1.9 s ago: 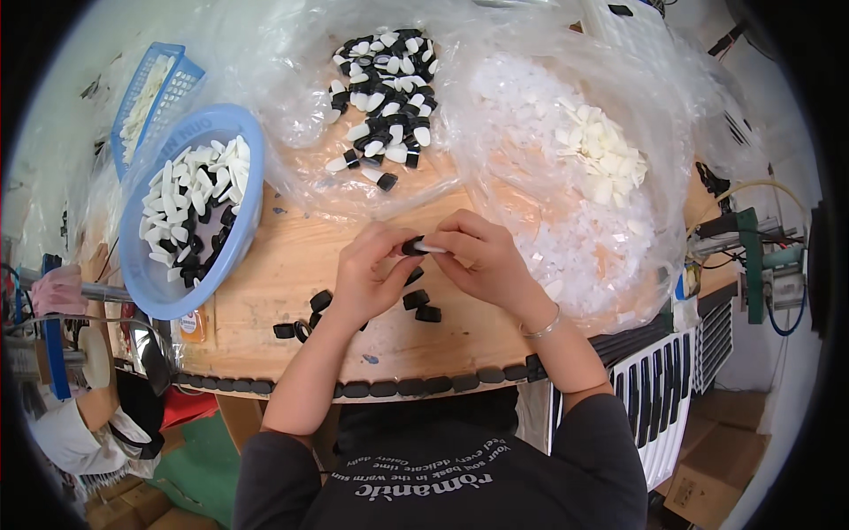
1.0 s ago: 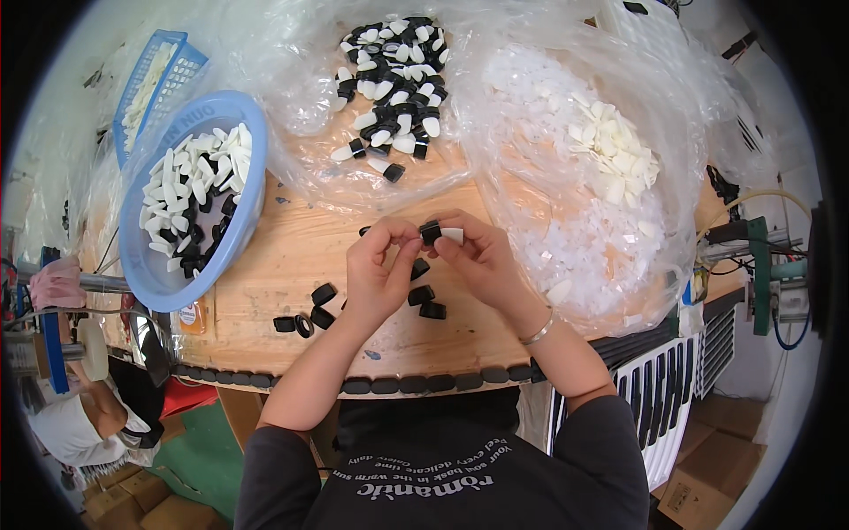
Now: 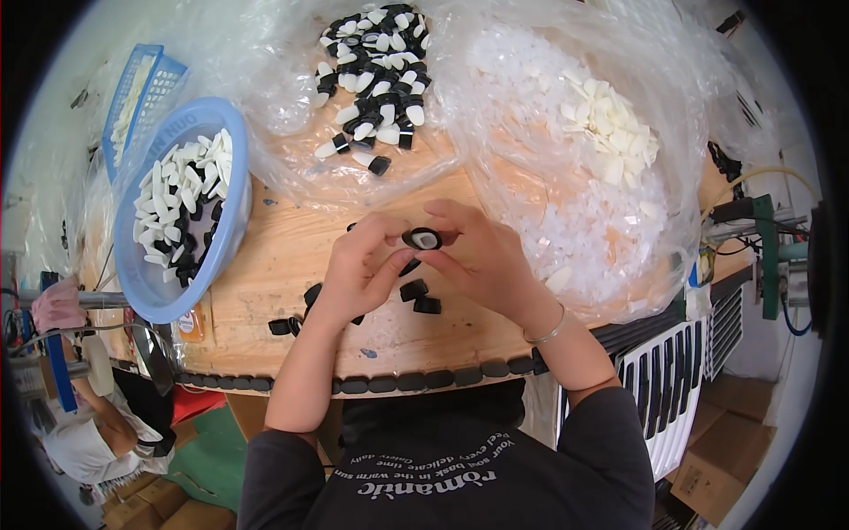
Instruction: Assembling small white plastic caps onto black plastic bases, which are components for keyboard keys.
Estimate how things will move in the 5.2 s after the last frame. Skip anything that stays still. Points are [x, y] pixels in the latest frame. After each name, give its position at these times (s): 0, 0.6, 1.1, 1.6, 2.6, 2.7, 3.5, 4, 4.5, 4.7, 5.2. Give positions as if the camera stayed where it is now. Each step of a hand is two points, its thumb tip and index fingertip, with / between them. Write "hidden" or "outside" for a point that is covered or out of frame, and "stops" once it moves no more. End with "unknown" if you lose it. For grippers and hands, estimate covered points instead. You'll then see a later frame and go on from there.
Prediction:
black plastic base: [422, 238] [420, 240] [416, 254] [421, 242] [407, 231] [406, 230] [411, 236] [423, 252] [390, 224] [395, 225] [400, 224]
white plastic cap: [426, 240] [428, 240] [416, 254] [420, 241] [407, 231] [406, 230] [409, 234] [399, 229] [389, 224] [394, 225] [400, 224]
left hand: [405, 251]/[409, 241] [408, 250]/[409, 243] [403, 252]/[409, 239] [413, 252]/[410, 220] [414, 248]/[398, 216] [415, 248]/[398, 216] [415, 253]/[398, 220] [422, 258]/[421, 226] [399, 238]/[390, 205] [397, 239]/[386, 204] [407, 243]/[392, 208]
right hand: [423, 256]/[425, 211] [420, 259]/[418, 225] [423, 266]/[416, 237] [418, 252]/[427, 230] [594, 167]/[597, 153] [581, 166]/[584, 152] [429, 251]/[425, 233] [423, 253]/[414, 242] [471, 171]/[463, 168] [523, 113]/[524, 111] [476, 165]/[479, 156]

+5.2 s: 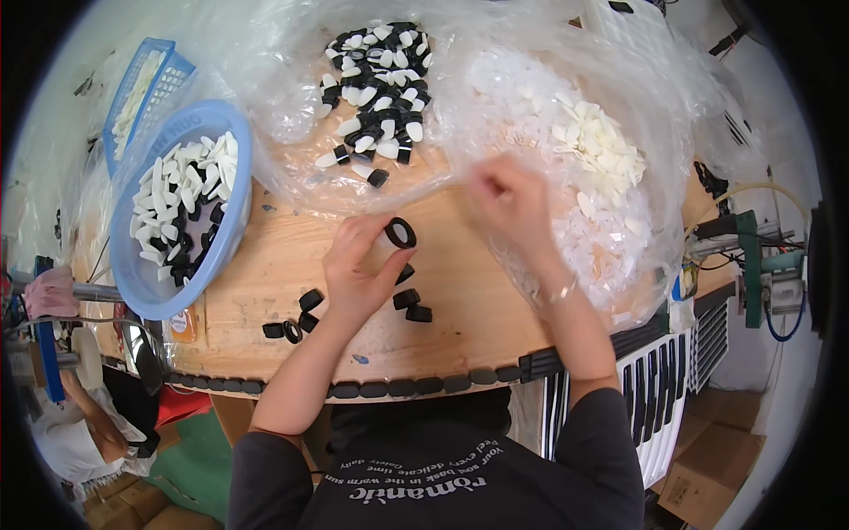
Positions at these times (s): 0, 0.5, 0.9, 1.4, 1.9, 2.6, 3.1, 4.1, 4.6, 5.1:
black plastic base: [399, 233] [405, 242] [410, 244] [411, 247] [421, 272] [440, 225] [432, 186] hidden hidden hidden
white plastic cap: [399, 233] hidden hidden hidden hidden [416, 230] [407, 189] hidden hidden hidden
black plastic base: [405, 273] [405, 273] [405, 273] [405, 273] [405, 273] [405, 273] [405, 273] [409, 249] [417, 246] [417, 239]
left hand: [404, 252]/[393, 218] [408, 256]/[399, 228] [415, 259]/[405, 235] [415, 263]/[408, 238] [418, 277]/[420, 255] [403, 241]/[405, 242] [394, 242]/[394, 231] [404, 264]/[416, 242] [411, 261]/[413, 238] [400, 247]/[401, 243]
right hand: [473, 181]/[477, 172] [415, 250]/[422, 242] [418, 249]/[427, 241] [424, 252]/[424, 242] [423, 265]/[413, 251] [436, 230]/[432, 216] [428, 176]/[426, 165] [444, 248]/[441, 238] [425, 262]/[420, 249] [422, 250]/[414, 239]

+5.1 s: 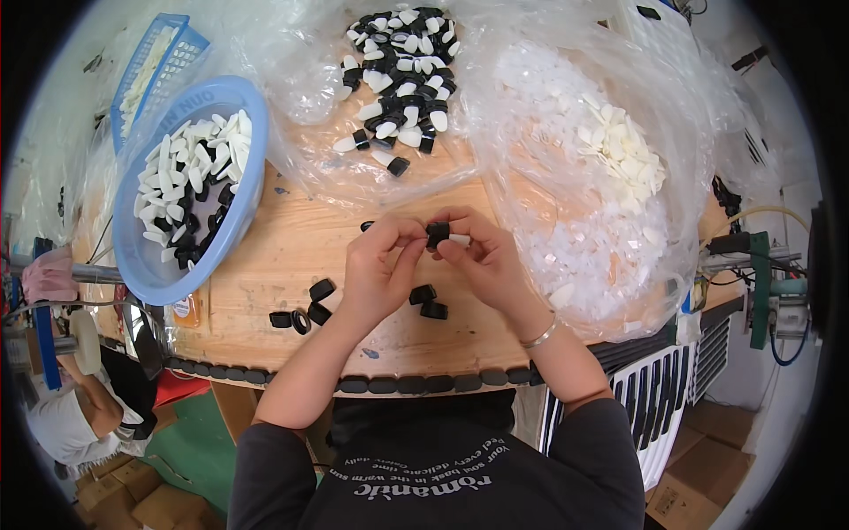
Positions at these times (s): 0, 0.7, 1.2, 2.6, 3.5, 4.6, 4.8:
black plastic base: [438, 235] [443, 239] [445, 246] [447, 260] [419, 233] [436, 242] [443, 253]
white plastic cap: [459, 241] [453, 242] [452, 247] [443, 260] [413, 232] [433, 240] [430, 239]
left hand: [418, 241]/[420, 237] [424, 245]/[429, 239] [423, 253]/[433, 242] [415, 257]/[428, 246] [420, 243]/[412, 205] [436, 253]/[433, 219] [441, 258]/[441, 225]
right hand: [442, 245]/[434, 234] [446, 253]/[465, 223] [442, 265]/[462, 246] [448, 271]/[456, 254] [532, 236]/[543, 237] [452, 256]/[456, 248] [449, 249]/[443, 234]

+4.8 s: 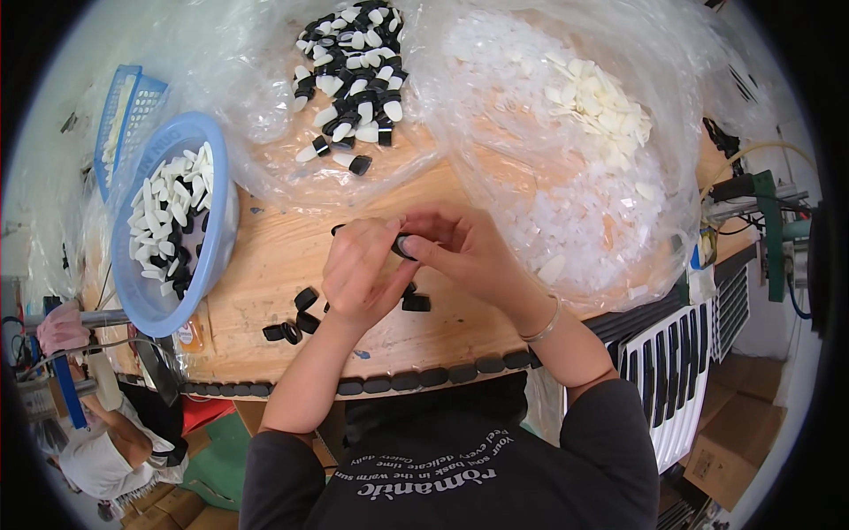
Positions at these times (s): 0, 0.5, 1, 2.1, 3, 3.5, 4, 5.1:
black plastic base: [403, 246] [410, 243] [382, 230] [413, 247] hidden hidden hidden hidden
black plastic base: [409, 289] [409, 289] [409, 289] [409, 289] [409, 289] [406, 272] [413, 268] [390, 234]
left hand: [410, 251]/[396, 218] [416, 250]/[407, 217] [393, 239]/[373, 207] [418, 263]/[416, 224] [397, 290]/[422, 260] [398, 272]/[416, 260] [409, 277]/[420, 258] [398, 244]/[390, 225]
right hand: [411, 241]/[404, 226] [409, 243]/[402, 241] [517, 98]/[521, 94] [412, 246]/[412, 232] [372, 81]/[397, 48] [578, 115]/[578, 108] [599, 97]/[609, 90] [446, 197]/[448, 178]

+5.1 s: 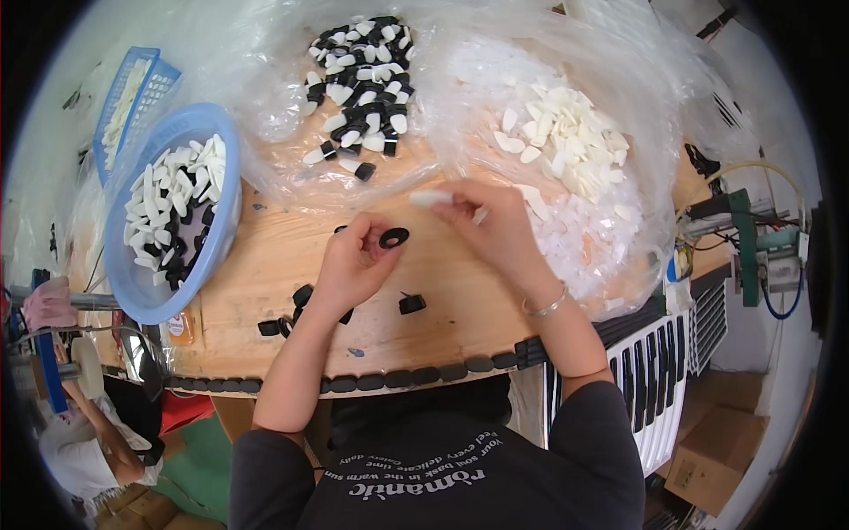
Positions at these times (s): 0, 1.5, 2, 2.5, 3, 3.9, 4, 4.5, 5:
black plastic base: [394, 237] [405, 229] [410, 240] [402, 242] [412, 233] [408, 232] [408, 232] [409, 230] [420, 245]
white plastic cap: [431, 199] [414, 229] [410, 242] [399, 245] [401, 234] [403, 234] [403, 234] [403, 233] [391, 231]
left hand: [398, 248]/[392, 229] [393, 240]/[399, 237] [396, 246]/[404, 238] [392, 247]/[396, 231] [400, 246]/[390, 215] [405, 246]/[399, 213] [406, 246]/[399, 213] [407, 247]/[398, 214] [414, 249]/[416, 220]
right hand: [447, 206]/[451, 189] [410, 244]/[422, 209] [410, 254]/[420, 226] [411, 256]/[414, 231] [403, 252]/[413, 220] [442, 229]/[445, 226] [441, 230]/[446, 225] [417, 248]/[417, 236] [410, 244]/[398, 236]

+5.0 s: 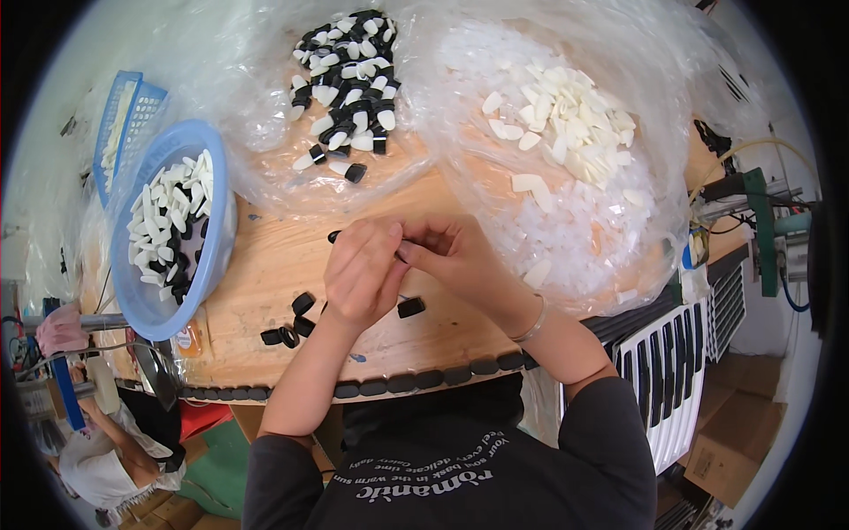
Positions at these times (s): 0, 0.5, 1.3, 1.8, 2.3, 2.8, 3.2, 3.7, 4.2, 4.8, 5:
black plastic base: [402, 252] [369, 234] [388, 233] [382, 235] [388, 238] [397, 260] [393, 240] [404, 226] [414, 210] hidden hidden
small translucent plastic insert: hidden hidden [402, 211] [388, 226] [393, 234] hidden hidden hidden hidden hidden hidden
left hand: [405, 252]/[400, 224] [379, 244]/[364, 210] [394, 246]/[376, 210] [389, 246]/[374, 209] [389, 250]/[385, 217] [399, 268]/[402, 243] [389, 257]/[386, 227] [389, 247]/[387, 243] [366, 233]/[374, 242] [399, 312]/[426, 295] [397, 299]/[422, 287]
right hand: [399, 247]/[388, 239] [439, 171]/[438, 168] [403, 212]/[414, 196] [398, 237]/[399, 230] [400, 244]/[406, 238] [400, 253]/[395, 241] [401, 254]/[389, 220] [404, 244]/[398, 220] [411, 219]/[406, 209] [474, 87]/[486, 69] [541, 179]/[549, 171]

